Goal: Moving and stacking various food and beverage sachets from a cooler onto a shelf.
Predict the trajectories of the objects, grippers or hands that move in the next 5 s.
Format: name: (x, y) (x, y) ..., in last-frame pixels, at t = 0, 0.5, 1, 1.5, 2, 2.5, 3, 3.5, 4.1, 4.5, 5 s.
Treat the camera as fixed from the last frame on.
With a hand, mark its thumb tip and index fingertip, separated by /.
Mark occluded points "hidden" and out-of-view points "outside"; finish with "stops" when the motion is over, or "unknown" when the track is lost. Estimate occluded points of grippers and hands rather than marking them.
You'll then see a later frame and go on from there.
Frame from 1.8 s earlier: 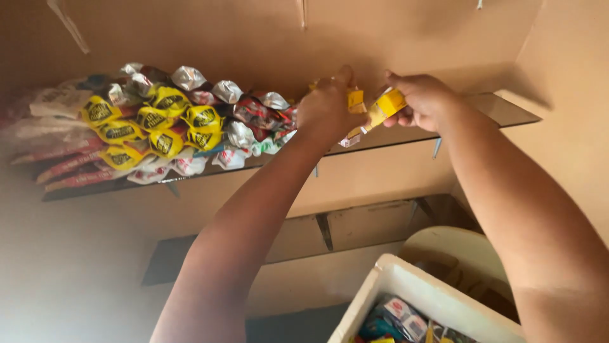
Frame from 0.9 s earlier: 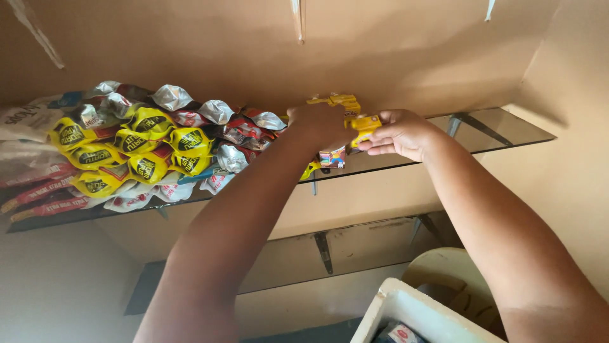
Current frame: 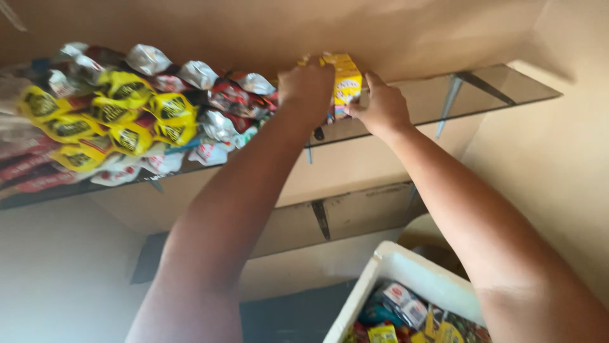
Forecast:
yellow Chuckie drink carton: hidden hidden hidden hidden hidden hidden hidden (493, 306) (493, 306) (475, 300) (453, 293)
yellow Chuckie drink carton: hidden hidden hidden (521, 301) (521, 301) (542, 317) (527, 307) (524, 319) (499, 340) outside (491, 334)
strip of yellow Tang sachets: hidden hidden (499, 315) (453, 288) (450, 289) (483, 326) (470, 312) outside outside stops
maroon seasoning packet: hidden hidden (504, 279) (504, 279) (504, 279) (494, 291) (474, 283) (425, 286) (402, 284) stops
strip of yellow seasoning mix sachets: hidden (439, 293) (439, 293) (406, 255) (400, 255) stops
left hand: (322, 96)/(325, 76) (419, 179)/(420, 169) outside/(487, 315) (417, 298)/(417, 280) (412, 302)/(418, 288) (466, 318)/(483, 310) outside/(476, 339) (483, 330)/(476, 313) (483, 309)/(491, 304) (484, 314)/(487, 302) (458, 306)/(437, 287)
right hand: (347, 109)/(364, 80) (424, 189)/(428, 182) (502, 335)/(516, 320) (465, 309)/(491, 292) outside/(445, 314) (519, 326)/(517, 323) (499, 303)/(535, 301) (502, 321)/(531, 309) outside/(491, 333) outside/(492, 342) outside/(500, 337)

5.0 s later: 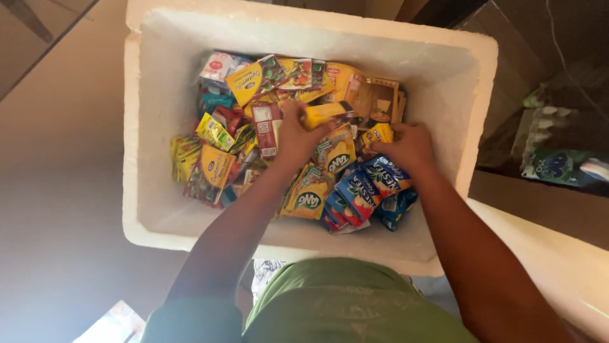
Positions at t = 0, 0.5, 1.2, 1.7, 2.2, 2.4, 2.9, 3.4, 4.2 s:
yellow Chuckie drink carton: (326, 114) (245, 147) (82, 219) hidden hidden hidden hidden hidden hidden
yellow Chuckie drink carton: (378, 137) (331, 177) outside hidden hidden hidden hidden hidden hidden
yellow Chuckie drink carton: hidden (341, 125) (209, 266) stops
left hand: (333, 127)/(309, 115) (266, 153)/(236, 139) (94, 223)/(36, 174) unknown
right hand: (374, 150)/(394, 131) (348, 175)/(343, 139) (181, 181)/(138, 135) unknown

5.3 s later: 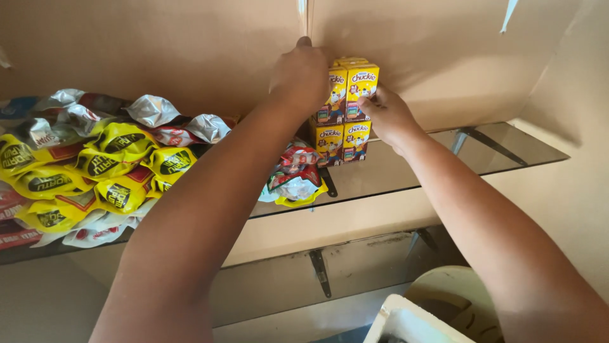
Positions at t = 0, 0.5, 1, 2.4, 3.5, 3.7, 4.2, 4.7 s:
yellow Chuckie drink carton: (361, 92) hidden hidden hidden (372, 85) stops
yellow Chuckie drink carton: hidden hidden outside (450, 335) outside (355, 8) (351, 17) (351, 18)
left hand: (323, 79)/(324, 66) (370, 91)/(368, 74) (519, 297)/(514, 296) (428, 334)/(419, 303) (359, 5)/outside (350, 12)/outside (335, 16)/(329, 1) (329, 11)/outside
right hand: (358, 100)/(356, 98) (389, 110)/(403, 88) (524, 300)/(515, 296) (435, 330)/(425, 309) (368, 9)/outside (358, 16)/(358, 3) (356, 24)/(352, 16) (380, 21)/(382, 3)

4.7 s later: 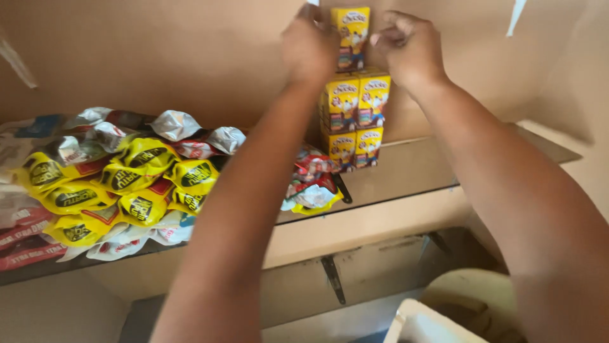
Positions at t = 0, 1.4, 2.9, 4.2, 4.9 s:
yellow instant noodle cup: (480, 304) (480, 304) (479, 329) (518, 221) (416, 85)
yellow instant noodle cup: hidden hidden outside (446, 207) (402, 132)
left hand: (331, 33)/(322, 23) outside outside/(396, 341) (464, 236)/(418, 172) (413, 144)/(376, 104)
right hand: (376, 42)/(377, 26) outside (467, 336)/(481, 326) (485, 237)/(509, 197) (401, 105)/(433, 66)

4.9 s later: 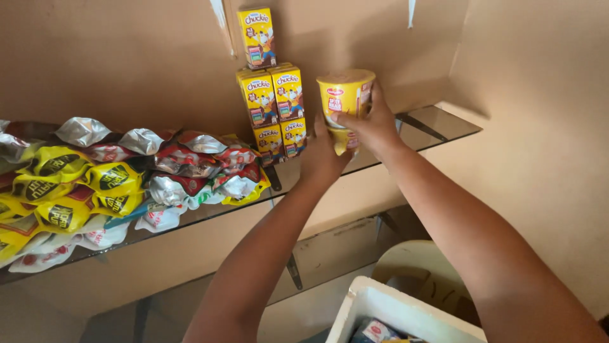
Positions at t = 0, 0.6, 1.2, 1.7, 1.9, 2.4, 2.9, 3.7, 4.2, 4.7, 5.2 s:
yellow Chuckie drink carton: hidden hidden hidden hidden hidden hidden hidden (411, 327) (404, 328) (402, 310) (398, 207)
yellow instant noodle cup: (345, 96) (335, 97) (313, 96) stops
yellow instant noodle cup: (343, 140) (338, 138) (319, 126) stops
strip of yellow Tang sachets: outside outside outside outside outside outside outside (470, 333) stops
maroon seasoning packet: (395, 342) (395, 342) (395, 342) (395, 342) (395, 342) (395, 342) (397, 320) (415, 301) stops
left hand: (354, 150)/(315, 117) (341, 145)/(325, 125) (341, 146)/(341, 141) (390, 324)/(386, 308) outside/(378, 324) outside outside outside outside (391, 314)/(384, 294) (390, 218)/(375, 188)
right hand: (335, 116)/(359, 78) (335, 132)/(352, 89) (358, 139)/(383, 97) (412, 314)/(410, 296) outside/(396, 341) outside outside outside (414, 338)/(406, 315) (405, 324)/(402, 304) (406, 221)/(398, 197)

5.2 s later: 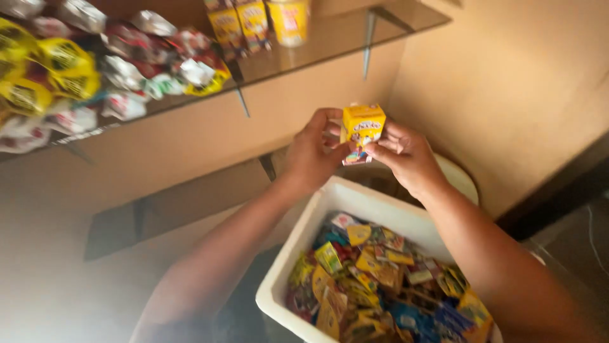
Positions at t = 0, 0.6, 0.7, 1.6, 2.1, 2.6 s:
yellow Chuckie drink carton: (362, 133) outside outside outside outside hidden
left hand: (354, 145)/(340, 116) outside outside outside outside (348, 129)/(349, 124)
right hand: (369, 147)/(364, 126) outside outside outside outside (354, 128)/(352, 139)

